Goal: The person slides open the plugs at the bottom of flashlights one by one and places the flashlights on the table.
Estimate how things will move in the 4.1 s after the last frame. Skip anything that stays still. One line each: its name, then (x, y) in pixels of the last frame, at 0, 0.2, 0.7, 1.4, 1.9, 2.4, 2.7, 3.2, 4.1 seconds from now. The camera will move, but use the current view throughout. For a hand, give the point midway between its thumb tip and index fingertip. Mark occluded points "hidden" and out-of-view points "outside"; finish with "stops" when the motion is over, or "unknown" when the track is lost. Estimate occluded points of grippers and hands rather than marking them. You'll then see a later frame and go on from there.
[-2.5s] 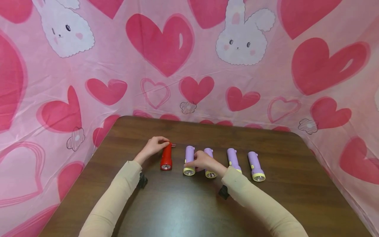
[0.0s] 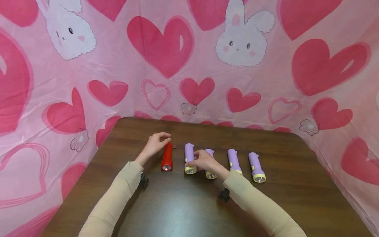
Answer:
purple flashlight with yellow rim: (189, 159) (190, 157) (190, 155) (190, 153) (191, 152) (191, 151) stops
left hand: (169, 138) (172, 138) (177, 138) (183, 137) (186, 137) stops
right hand: (189, 162) (189, 161) (190, 159) (189, 158) (191, 156) (192, 155) stops

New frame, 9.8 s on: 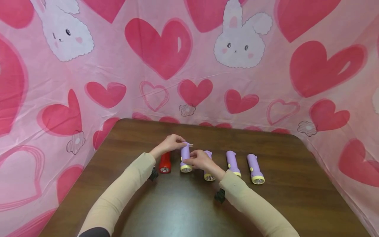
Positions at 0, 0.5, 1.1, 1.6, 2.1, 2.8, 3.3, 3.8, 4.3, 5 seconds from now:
right hand: (185, 161) (185, 162) (185, 163) (184, 163) (187, 162) (194, 156) (200, 156) (207, 158) (211, 161) (211, 167)

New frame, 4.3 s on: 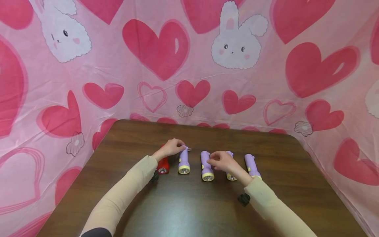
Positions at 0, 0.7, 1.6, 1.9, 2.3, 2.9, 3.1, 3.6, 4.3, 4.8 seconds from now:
left hand: (184, 148) (185, 148) (184, 148) (185, 148) (184, 148) (185, 148) (185, 148) (184, 148) (183, 144) (184, 141)
right hand: (209, 161) (209, 167) (206, 170) (207, 170) (206, 170) (205, 169) (206, 168) (206, 166) (206, 164) (205, 162)

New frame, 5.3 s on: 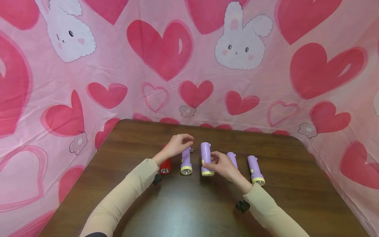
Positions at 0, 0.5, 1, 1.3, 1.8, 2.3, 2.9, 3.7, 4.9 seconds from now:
left hand: (193, 142) (197, 143) (199, 142) (201, 142) (202, 143) stops

